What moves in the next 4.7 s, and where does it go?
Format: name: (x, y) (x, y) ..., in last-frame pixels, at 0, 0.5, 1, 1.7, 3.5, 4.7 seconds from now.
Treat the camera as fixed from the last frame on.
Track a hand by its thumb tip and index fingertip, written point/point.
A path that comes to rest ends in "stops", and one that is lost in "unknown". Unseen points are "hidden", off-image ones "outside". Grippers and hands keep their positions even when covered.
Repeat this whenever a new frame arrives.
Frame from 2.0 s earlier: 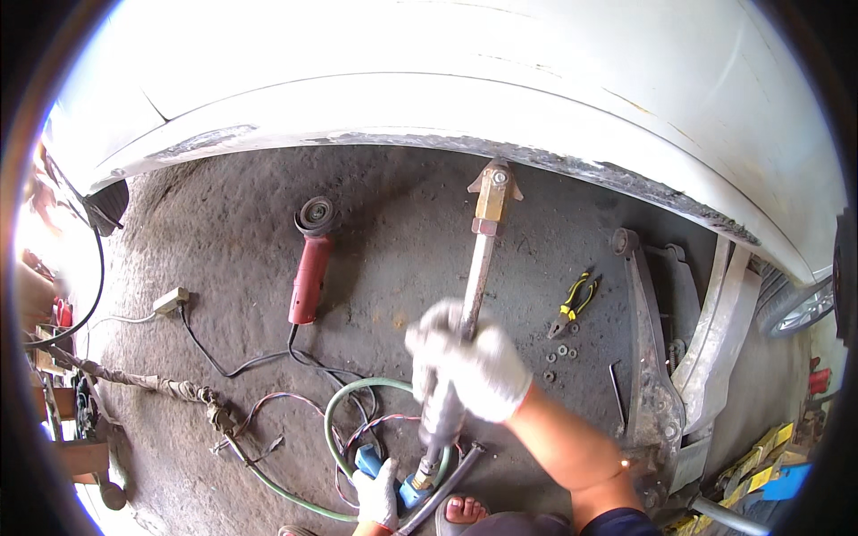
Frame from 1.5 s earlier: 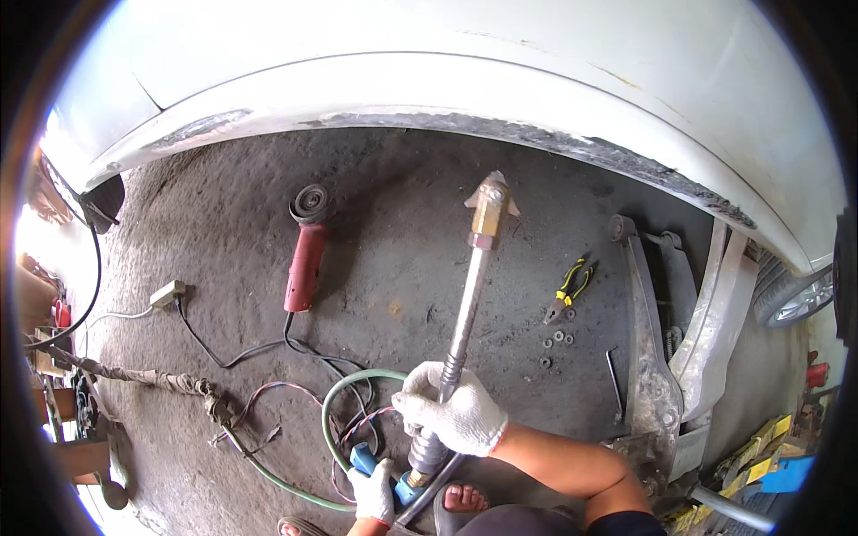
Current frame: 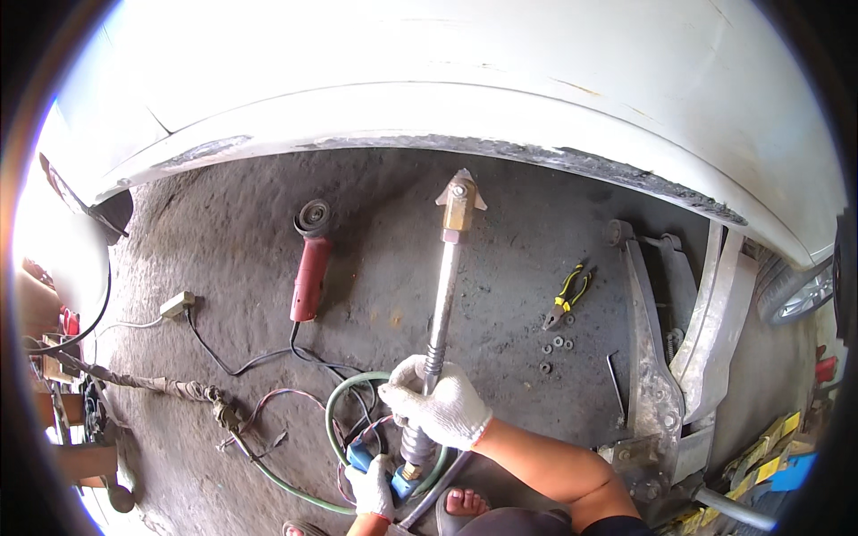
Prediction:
slide hammer with brass tip: (442, 308) (444, 294) (453, 368) (444, 339) (533, 452) (533, 452)
blue spot welding gun with cable: (389, 476) (389, 467) (376, 496) (338, 471) (661, 455) (706, 401)
left hand: (380, 458)/(366, 459) (382, 450)/(364, 450) (372, 472)/(364, 459) (328, 454)/(310, 449) (570, 418)/(571, 409) (540, 345)/(536, 352)
right hand: (386, 393)/(392, 394) (380, 367)/(389, 370) (379, 440)/(385, 440) (395, 386)/(404, 383) (656, 453)/(649, 441) (711, 435)/(688, 405)

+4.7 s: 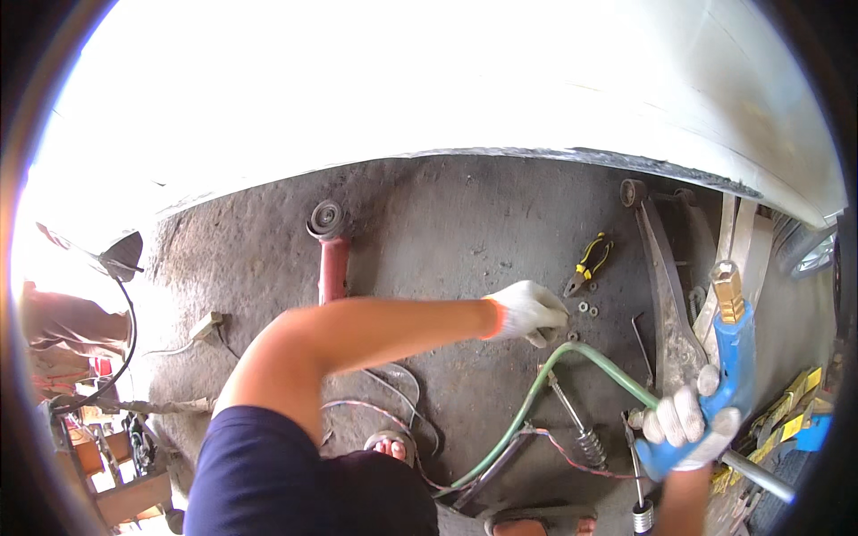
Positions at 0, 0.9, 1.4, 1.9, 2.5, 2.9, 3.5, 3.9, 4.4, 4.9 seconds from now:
blue spot welding gun with cable: (724, 382) (535, 328) (528, 331) (603, 394) (683, 473) (684, 454) (550, 352) (553, 337) (558, 337) (561, 341)
metal washer: (575, 336) (575, 336) (575, 336) (575, 336) hidden hidden (463, 176) (473, 158) (471, 158) (461, 158)
left hand: (564, 321)/(561, 327) (438, 172)/(458, 167) (436, 159)/(463, 157) (474, 282)/(490, 288) (566, 341)/(570, 333) (570, 324)/(571, 317) (456, 170)/(479, 183) (467, 168)/(483, 164) (460, 170)/(491, 167) (459, 168)/(497, 166)
right hand: (728, 415)/(706, 385) (471, 330)/(486, 313) (497, 331)/(492, 318) (574, 403)/(566, 355) (691, 479)/(685, 458) (683, 462)/(676, 447) (495, 361)/(497, 348) (492, 347)/(507, 324) (491, 342)/(514, 317) (499, 345)/(519, 326)

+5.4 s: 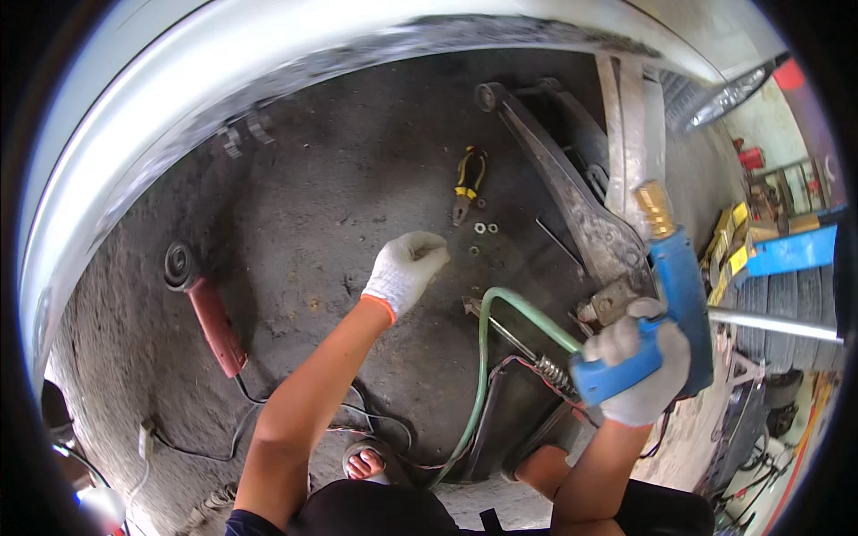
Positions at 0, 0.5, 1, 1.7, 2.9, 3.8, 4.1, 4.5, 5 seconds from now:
blue spot welding gun with cable: (673, 322) (684, 356) (605, 323) (428, 332) (447, 392) (674, 345) (611, 315) (509, 294) (502, 297)
metal washer: (475, 251) (443, 233) (391, 204) (227, 163) (213, 149) stops
metal washer: (480, 228) (480, 228) (480, 228) (480, 228) (480, 228) (451, 195) (423, 165) (313, 126) (313, 95)
left hand: (444, 248)/(443, 245) (468, 255)/(467, 244) (379, 208)/(387, 204) (231, 166)/(249, 162) (297, 250)/(313, 242) (481, 224)/(480, 225) (406, 175)/(425, 173) (303, 145)/(344, 131) (296, 127)/(353, 109)
right hand: (668, 327)/(641, 311) (689, 354)/(672, 344) (597, 351)/(560, 332) (364, 363)/(356, 326) (467, 408)/(429, 367) (674, 348)/(661, 340) (597, 349)/(557, 328) (444, 331)/(447, 295) (420, 331)/(427, 292)

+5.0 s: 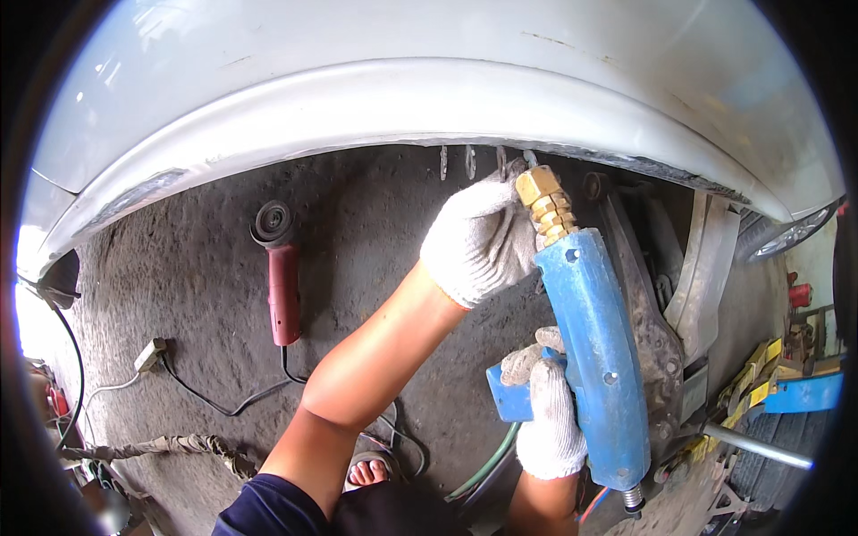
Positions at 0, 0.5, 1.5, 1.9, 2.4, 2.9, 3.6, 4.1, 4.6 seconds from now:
blue spot welding gun with cable: (593, 359) (589, 368) (506, 352) (500, 348) (504, 364) (508, 351) (496, 356) (594, 444) (694, 456)
metal washer: (530, 159) (531, 179) (397, 162) (400, 149) (403, 161) (399, 154) (391, 149) (392, 162) (392, 162)
left hand: (498, 173)/(541, 179) (502, 187)/(532, 190) (383, 171)/(405, 176) (387, 159)/(411, 163) (387, 154)/(420, 148) (389, 153)/(419, 150) (382, 148)/(420, 137) (455, 302)/(462, 311) (558, 311)/(555, 305)
right hand: (523, 368)/(535, 339) (538, 372)/(542, 339) (420, 368)/(420, 337) (427, 351)/(437, 319) (438, 366)/(446, 333) (435, 358)/(448, 323) (424, 355)/(438, 325) (568, 475)/(547, 418) (690, 463)/(685, 452)

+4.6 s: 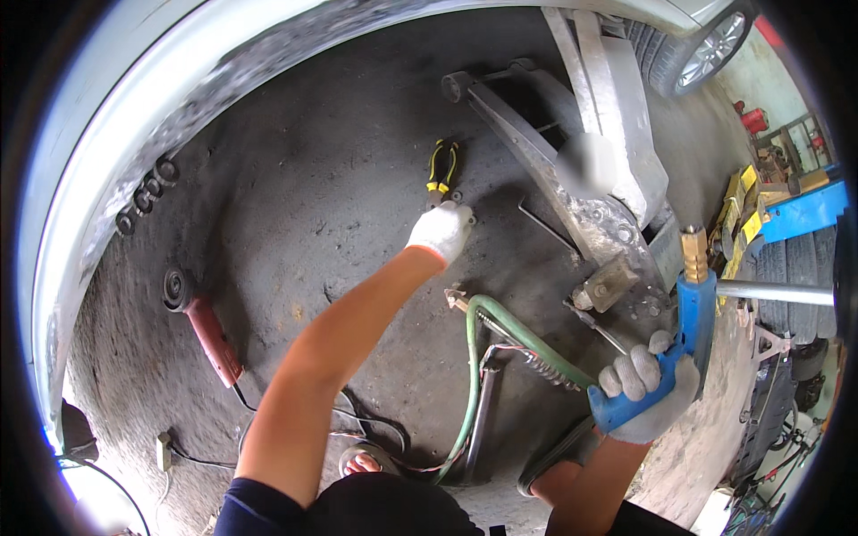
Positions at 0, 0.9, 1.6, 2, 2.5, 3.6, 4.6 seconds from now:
blue spot welding gun with cable: (684, 346) (397, 358) (284, 344) (298, 335) (260, 356) (325, 465) (670, 336)
metal washer: hidden (190, 286) (128, 244) (104, 248) (108, 237) stops
left hand: (467, 228)/(463, 223) (216, 274)/(228, 258) (156, 233)/(164, 220) (132, 240)/(142, 211) (142, 221)/(141, 210) (284, 272)/(305, 273) (461, 185)/(455, 185)
right hand: (684, 354)/(665, 347) (386, 387)/(362, 365) (263, 364)/(267, 337) (266, 369)/(268, 338) (240, 371)/(257, 333) (433, 468)/(404, 392) (672, 362)/(650, 356)

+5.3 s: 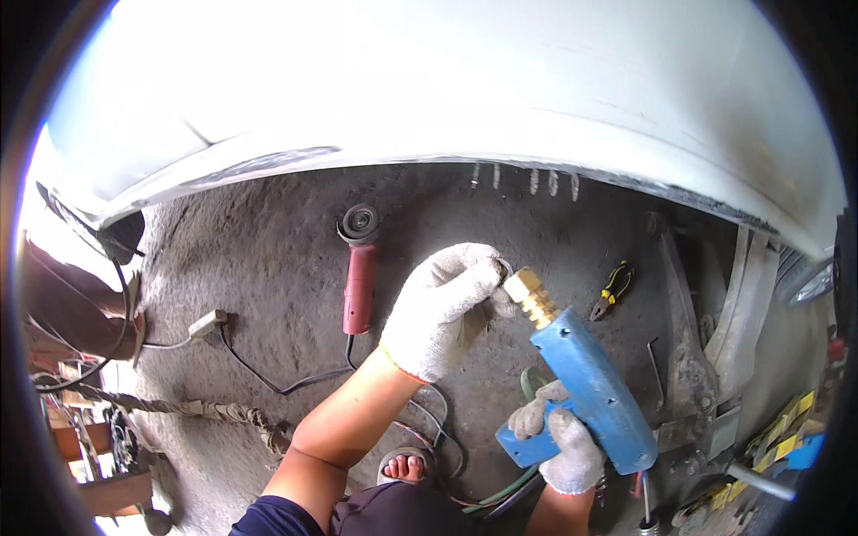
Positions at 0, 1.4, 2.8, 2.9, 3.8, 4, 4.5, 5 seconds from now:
blue spot welding gun with cable: (593, 391) (564, 463) (506, 452) stops
L-shaped metal rod: (656, 370) (656, 370) (652, 343) (650, 341) (646, 198) (642, 199) (596, 190) (606, 199)
left hand: (489, 264)/(498, 263) (498, 493)/(509, 473) (424, 487)/(421, 471) (432, 491)/(432, 475) (400, 493)/(400, 480) (403, 495)/(402, 480) (391, 497)/(391, 481) (393, 497)/(393, 484)
right hand: (554, 416)/(544, 391) (578, 472)/(553, 476) (654, 355)/(656, 349) (652, 360)/(653, 352) (668, 192)/(658, 187) (657, 194)/(647, 190) (600, 178)/(588, 180) (610, 380)/(595, 396)

